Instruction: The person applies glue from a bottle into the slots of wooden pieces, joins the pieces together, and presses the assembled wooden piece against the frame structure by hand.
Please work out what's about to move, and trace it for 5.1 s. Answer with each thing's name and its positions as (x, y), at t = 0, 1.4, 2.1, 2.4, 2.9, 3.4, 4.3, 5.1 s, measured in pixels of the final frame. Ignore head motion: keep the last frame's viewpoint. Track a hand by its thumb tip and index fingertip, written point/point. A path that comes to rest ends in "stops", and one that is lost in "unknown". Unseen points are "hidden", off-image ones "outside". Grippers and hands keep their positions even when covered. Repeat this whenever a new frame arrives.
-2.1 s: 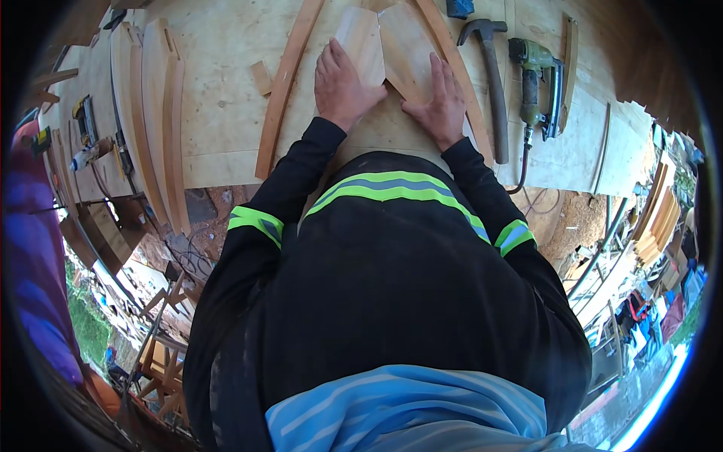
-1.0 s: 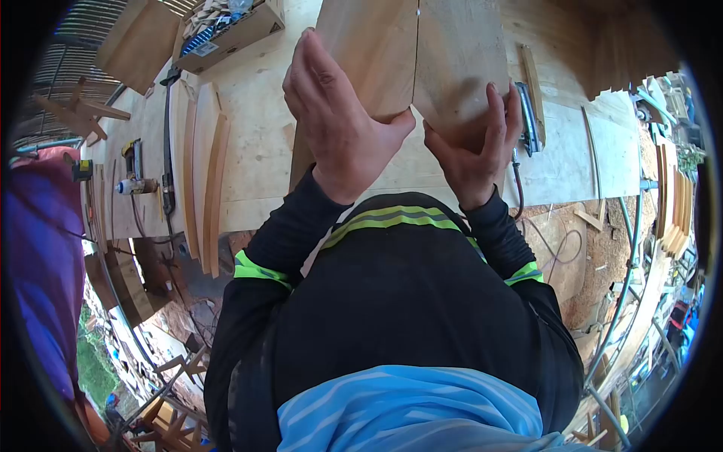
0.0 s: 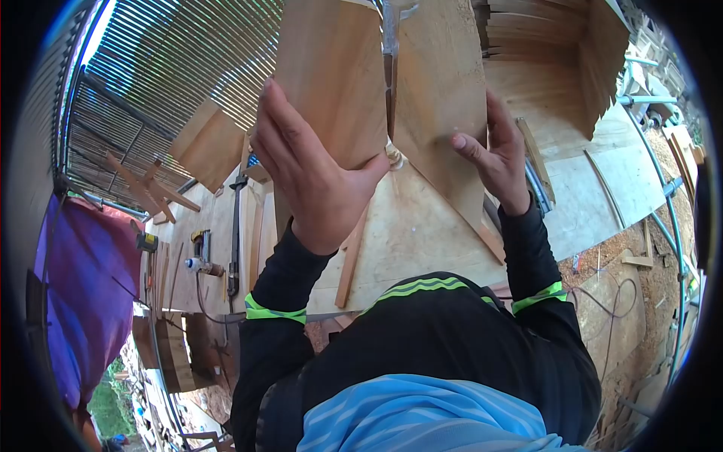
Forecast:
tapered light wooden piece: (331, 102) (357, 143) (256, 148) (246, 151) (256, 190) (296, 197) (322, 185) (439, 182)
tapered light wooden piece: (443, 113) (438, 152) (353, 164) (283, 227) (302, 282) (329, 303) (341, 283) (345, 216)
left hand: (372, 149)/(271, 80) (381, 169)/(318, 99) (268, 206)/(222, 147) (210, 195)/(189, 141) (208, 201)/(191, 151) (185, 221)/(172, 166) (219, 203)/(231, 146) (303, 165)/(319, 158)
right hand: (446, 144)/(476, 77) (436, 151)/(448, 105) (387, 217)/(419, 144) (351, 248)/(342, 218) (346, 325)/(326, 314) (365, 324)/(337, 329) (397, 170)/(390, 138) (405, 133)/(420, 146)

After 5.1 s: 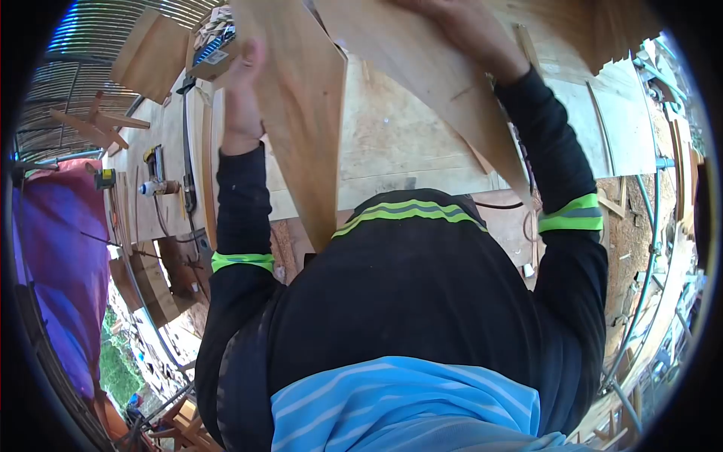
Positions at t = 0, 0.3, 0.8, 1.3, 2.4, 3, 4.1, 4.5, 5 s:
tapered light wooden piece: (435, 68) (417, 114) (416, 117) (409, 108) (402, 91) (399, 94) (399, 93) (398, 90) (394, 85)
tapered light wooden piece: (303, 107) (347, 134) (347, 129) (350, 118) (347, 99) (351, 101) (351, 97) stops
left hand: (244, 47)/(268, 37) (334, 93)/(348, 93) (343, 84)/(346, 83) (357, 85)/(355, 86) (364, 119)/(347, 88) (365, 119)/(352, 90) (366, 117)/(352, 87) (364, 117)/(352, 88) (360, 134)/(330, 98)
right hand: outside/(411, 20) (407, 82)/(411, 102) (406, 91)/(411, 106) (394, 93)/(412, 75) (404, 119)/(404, 88) (406, 117)/(403, 88) (406, 114)/(403, 85) (407, 115)/(403, 85) (406, 117)/(406, 73)

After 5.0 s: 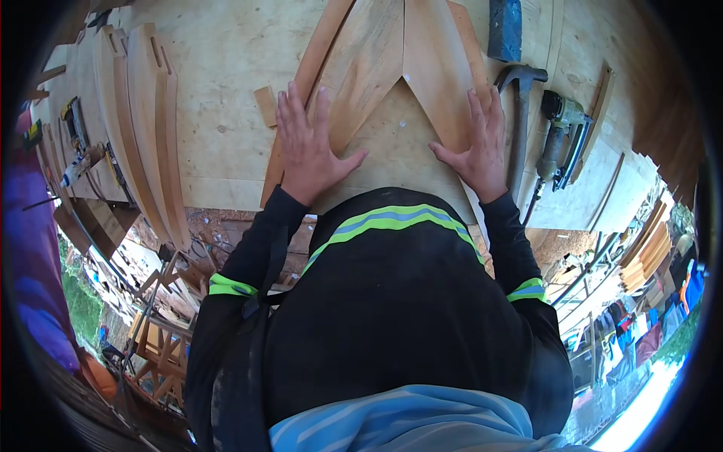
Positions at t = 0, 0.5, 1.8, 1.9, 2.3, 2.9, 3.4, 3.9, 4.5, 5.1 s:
tapered light wooden piece: (441, 90) (440, 90) (442, 98) (441, 99) (440, 101) (436, 88) (434, 84) (444, 111) (465, 164) (465, 164)
tapered light wooden piece: (356, 79) (351, 79) (359, 77) (363, 75) (369, 70) (369, 73) (367, 64) (356, 75) (281, 230) (281, 230)
left hand: (363, 149)/(329, 86) (315, 186)/(302, 134) (394, 82)/(363, 1) (395, 80)/(366, 1) (398, 86)/outside (399, 85)/(354, 6) (390, 76)/(363, 7) (394, 67)/(370, 1) (239, 186)/(223, 172) (236, 178)/(223, 166)
right hand: (437, 144)/(471, 89) (451, 165)/(460, 116) (411, 38)/outside (411, 37)/outside (418, 38)/outside (407, 83)/(419, 24) (411, 82)/(420, 23) (403, 75)/(422, 21) (386, 184)/(390, 164) (380, 189)/(381, 176)

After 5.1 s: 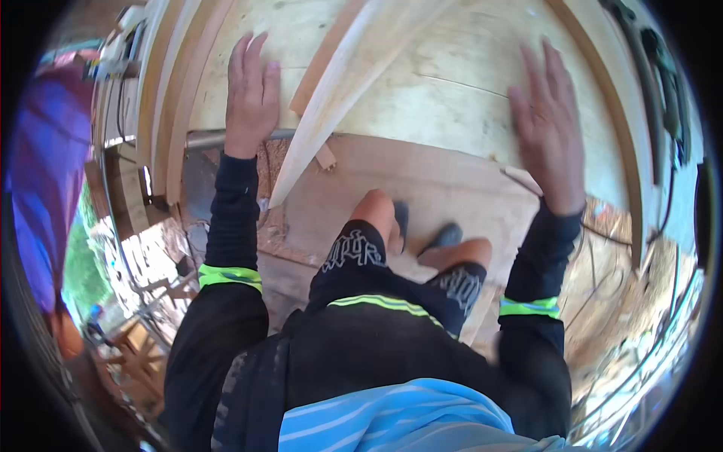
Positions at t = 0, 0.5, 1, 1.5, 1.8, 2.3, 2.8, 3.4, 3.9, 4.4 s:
left hand: (274, 63)/(264, 37) (256, 85)/(243, 68) unknown
right hand: (521, 86)/(525, 45) (531, 92)/(547, 64) unknown

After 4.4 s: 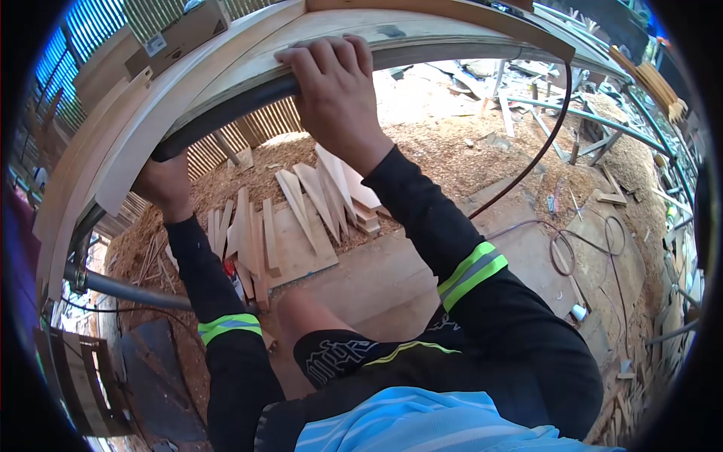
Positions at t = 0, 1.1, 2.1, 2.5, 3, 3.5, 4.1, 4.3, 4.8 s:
left hand: (178, 128)/(149, 123) (174, 120)/(136, 118) (171, 129)/(139, 125) (174, 117)/(143, 115) (171, 124)/(136, 123) (183, 127)/(144, 120) (181, 131)/(143, 121) (170, 138)/(134, 125) (158, 149)/(118, 142)
right hand: (301, 80)/(284, 58) (289, 82)/(297, 71) (454, 393)/(397, 401) (465, 390)/(404, 412) (505, 399)/(434, 424) (296, 98)/(280, 29) (311, 63)/(308, 55) (305, 67)/(308, 64) (291, 67)/(291, 67)

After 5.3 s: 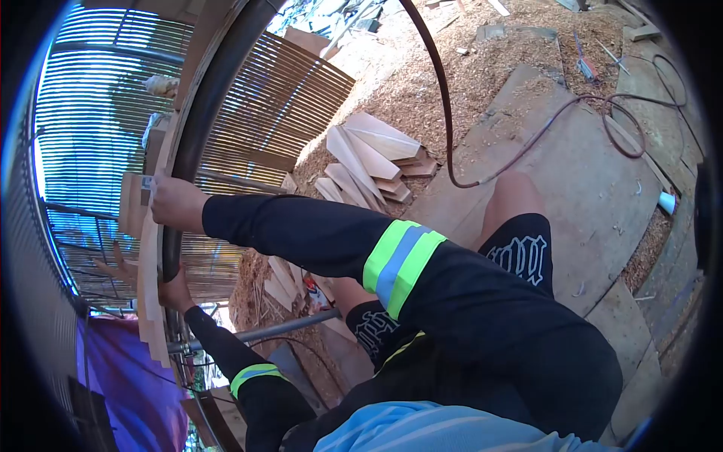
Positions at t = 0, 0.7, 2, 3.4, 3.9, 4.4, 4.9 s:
right hand: (167, 211)/(169, 203) (179, 192)/(163, 194) unknown

